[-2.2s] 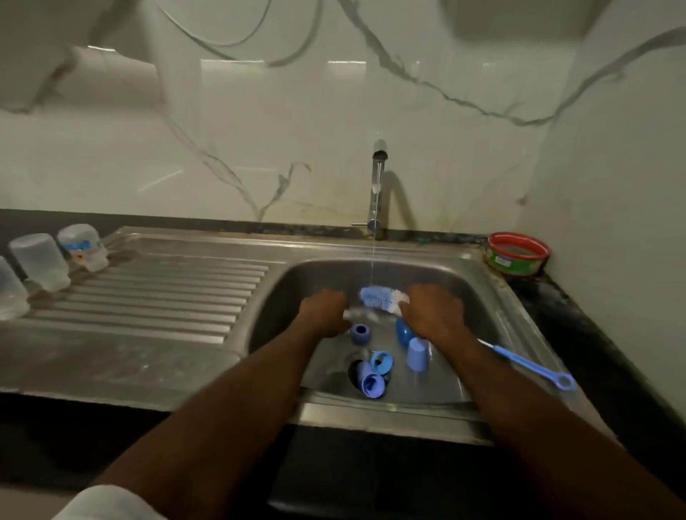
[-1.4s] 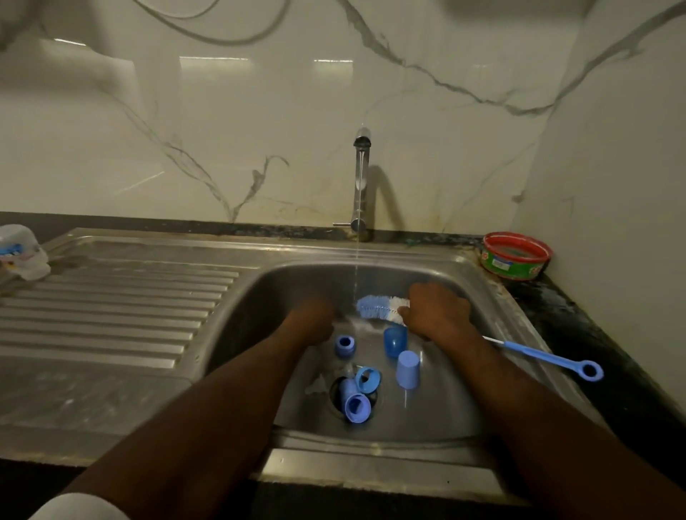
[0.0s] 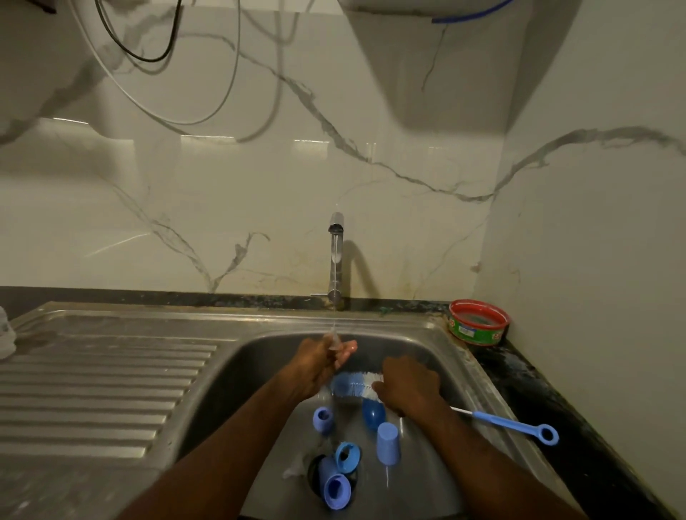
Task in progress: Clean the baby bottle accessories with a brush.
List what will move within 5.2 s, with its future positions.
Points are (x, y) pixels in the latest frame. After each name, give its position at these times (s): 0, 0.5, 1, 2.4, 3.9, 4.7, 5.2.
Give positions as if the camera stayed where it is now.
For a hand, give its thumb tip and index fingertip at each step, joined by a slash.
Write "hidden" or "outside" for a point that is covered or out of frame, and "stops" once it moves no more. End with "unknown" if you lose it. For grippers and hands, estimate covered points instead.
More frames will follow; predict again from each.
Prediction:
blue and white bottle brush: (368, 385) (375, 331) (363, 318) (344, 328) (351, 324) (365, 315) (372, 313)
clear silicone bottle nipple: (334, 342) (321, 333) (349, 335) hidden hidden (339, 325) (355, 329)
left hand: (335, 339)/(349, 343) (321, 329)/(320, 337) (353, 334)/(355, 333) (332, 336)/(344, 338) (330, 320)/(339, 325) (335, 323)/(341, 328) (347, 329)/(349, 333)
right hand: (374, 377)/(384, 368) (387, 336)/(395, 333) (376, 343)/(386, 326) (355, 349)/(362, 327) (360, 339)/(368, 324) (374, 336)/(385, 318) (385, 336)/(392, 323)

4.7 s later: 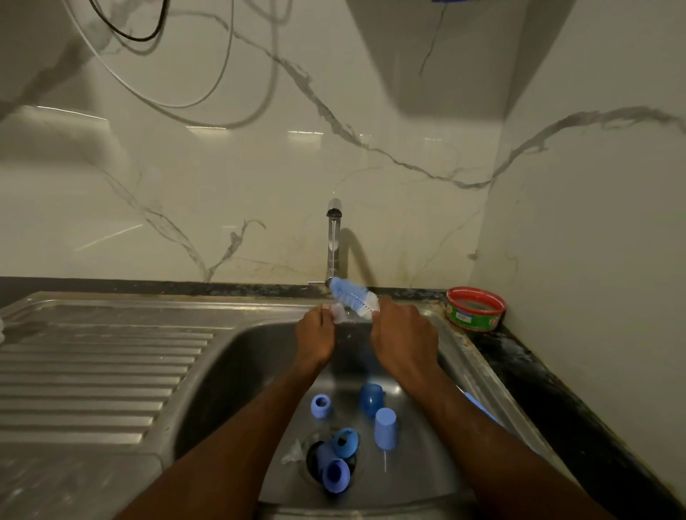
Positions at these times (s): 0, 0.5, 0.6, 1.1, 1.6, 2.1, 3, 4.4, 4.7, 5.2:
blue and white bottle brush: (363, 301) (370, 299) (363, 301) (371, 290) (370, 295) (367, 295) (366, 290) (359, 299) (348, 303) (339, 307)
clear silicone bottle nipple: (337, 312) (353, 316) (343, 314) (336, 307) (341, 309) (328, 306) (339, 304) (343, 311) hidden hidden
left hand: (333, 309)/(339, 314) (345, 315)/(347, 319) (336, 315)/(338, 321) (334, 308)/(338, 316) (340, 309)/(349, 317) (326, 302)/(337, 316) (337, 310)/(333, 306) (336, 311)/(348, 314) (335, 309)/(345, 310) (333, 315)/(345, 316)
right hand: (372, 321)/(383, 304) (384, 322)/(390, 309) (378, 326)/(386, 311) (380, 314)/(389, 301) (381, 317)/(389, 307) (383, 311)/(386, 304) (379, 304)/(389, 295) (370, 316)/(379, 306) (364, 327)/(368, 313) (350, 325)/(357, 314)

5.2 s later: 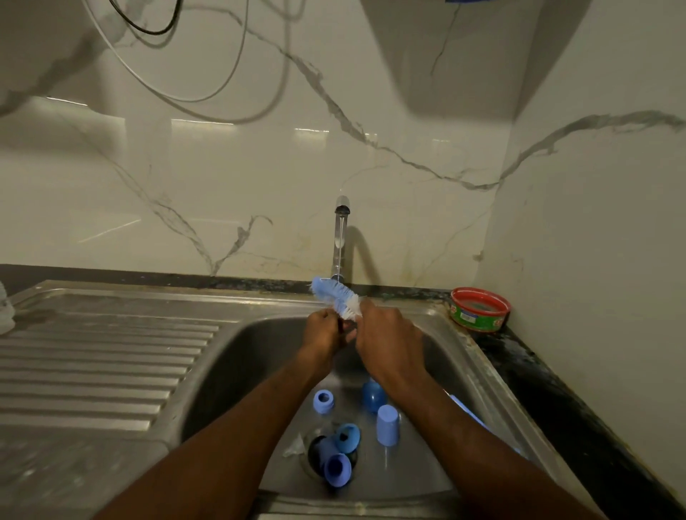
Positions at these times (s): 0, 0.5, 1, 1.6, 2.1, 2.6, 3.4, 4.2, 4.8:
blue and white bottle brush: (345, 303) (342, 309) (354, 297) (384, 303) (378, 325) (367, 323) (372, 334) (381, 332) (370, 343)
clear silicone bottle nipple: hidden hidden hidden (340, 307) (332, 319) (332, 327) (338, 321) stops
left hand: (339, 311)/(350, 313) (328, 311)/(340, 317) (342, 307)/(354, 309) (339, 305)/(338, 312) (342, 325)/(337, 307) (337, 332)/(342, 317) (341, 326)/(342, 313) stops
right hand: (355, 321)/(363, 311) (362, 323)/(364, 317) (368, 314)/(374, 304) (397, 310)/(402, 302) (388, 320)/(390, 310) (388, 338)/(388, 318) (380, 331)/(385, 333) (388, 327)/(391, 341) (377, 331)/(384, 345)

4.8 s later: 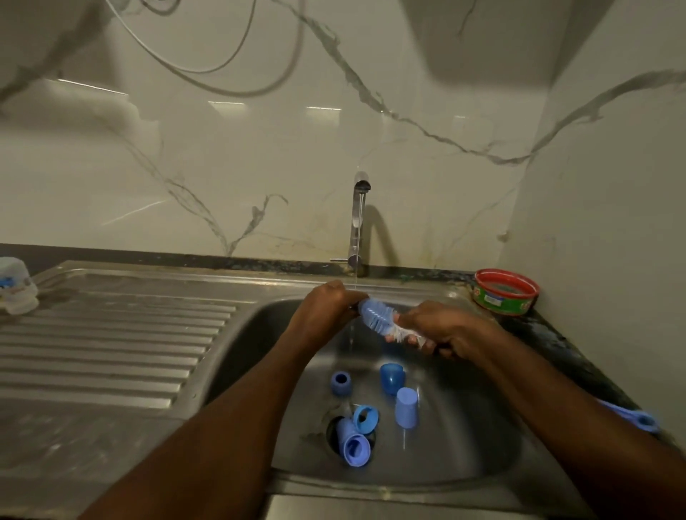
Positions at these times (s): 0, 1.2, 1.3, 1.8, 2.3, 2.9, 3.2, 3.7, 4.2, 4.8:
blue and white bottle brush: (390, 325) (394, 315) (405, 322) (389, 310) (418, 322) (398, 336) (397, 340) (392, 343) stops
clear silicone bottle nipple: (359, 307) (360, 314) (367, 318) (361, 311) (342, 313) (356, 313) (354, 308) (352, 303) (359, 304) (352, 305)
left hand: (362, 308)/(364, 296) (362, 317)/(367, 302) (367, 320)/(375, 304) (364, 317)/(369, 304) (342, 314)/(344, 307) (360, 315)/(355, 302) (355, 309)/(355, 306) (344, 292)/(343, 314) (353, 293)/(358, 311) (348, 293)/(360, 299)
right hand: (397, 313)/(404, 327) (402, 312)/(408, 308) (412, 309)/(418, 323) (394, 311)/(399, 296) (428, 321)/(441, 325) (407, 331)/(422, 334) (407, 337)/(418, 335) (400, 337)/(417, 340) (400, 336)/(418, 346) (400, 339)/(419, 349)

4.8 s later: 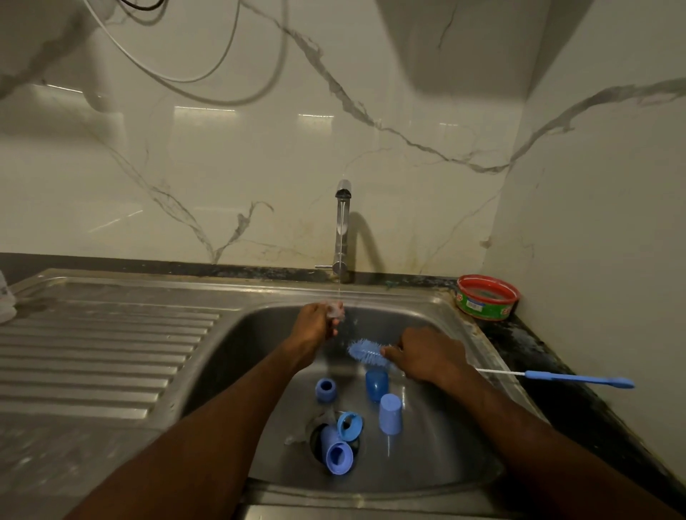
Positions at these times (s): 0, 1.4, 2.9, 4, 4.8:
blue and white bottle brush: (376, 354) (385, 348) (363, 335) (0, 333) (245, 303)
clear silicone bottle nipple: (336, 312) (337, 323) (304, 335) hidden outside
left hand: (332, 300)/(344, 305) (340, 326)/(338, 320) (305, 334)/(309, 328) outside (209, 322)/(194, 319)
right hand: (383, 345)/(402, 355) (392, 346)/(406, 354) (372, 321)/(385, 327) (13, 325)/(37, 320) (242, 296)/(280, 305)

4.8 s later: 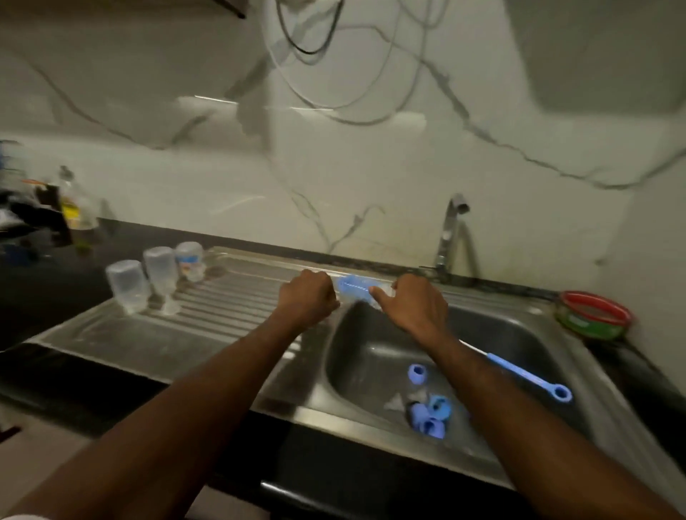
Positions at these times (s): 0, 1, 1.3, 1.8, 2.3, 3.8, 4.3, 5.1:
blue and white bottle brush: (371, 289) (459, 359) (460, 362) (458, 360) (458, 359) (464, 294) (474, 294) (474, 279)
clear silicone bottle nipple: (394, 403) (419, 335) (449, 306) (440, 310) (440, 312) (453, 305) (461, 302) (451, 294)
left hand: (340, 301)/(328, 297) (420, 341)/(414, 334) (452, 313)/(445, 301) (439, 309)/(434, 310) (441, 316)/(439, 309) (455, 305)/(455, 312) (461, 304)/(460, 304) (452, 300)/(460, 300)
right hand: (372, 284)/(396, 295) (467, 349)/(485, 348) (466, 349)/(483, 344) (467, 350)/(484, 346) (466, 347)/(481, 345) (473, 307)/(481, 294) (473, 313)/(490, 289) (483, 295)/(493, 277)

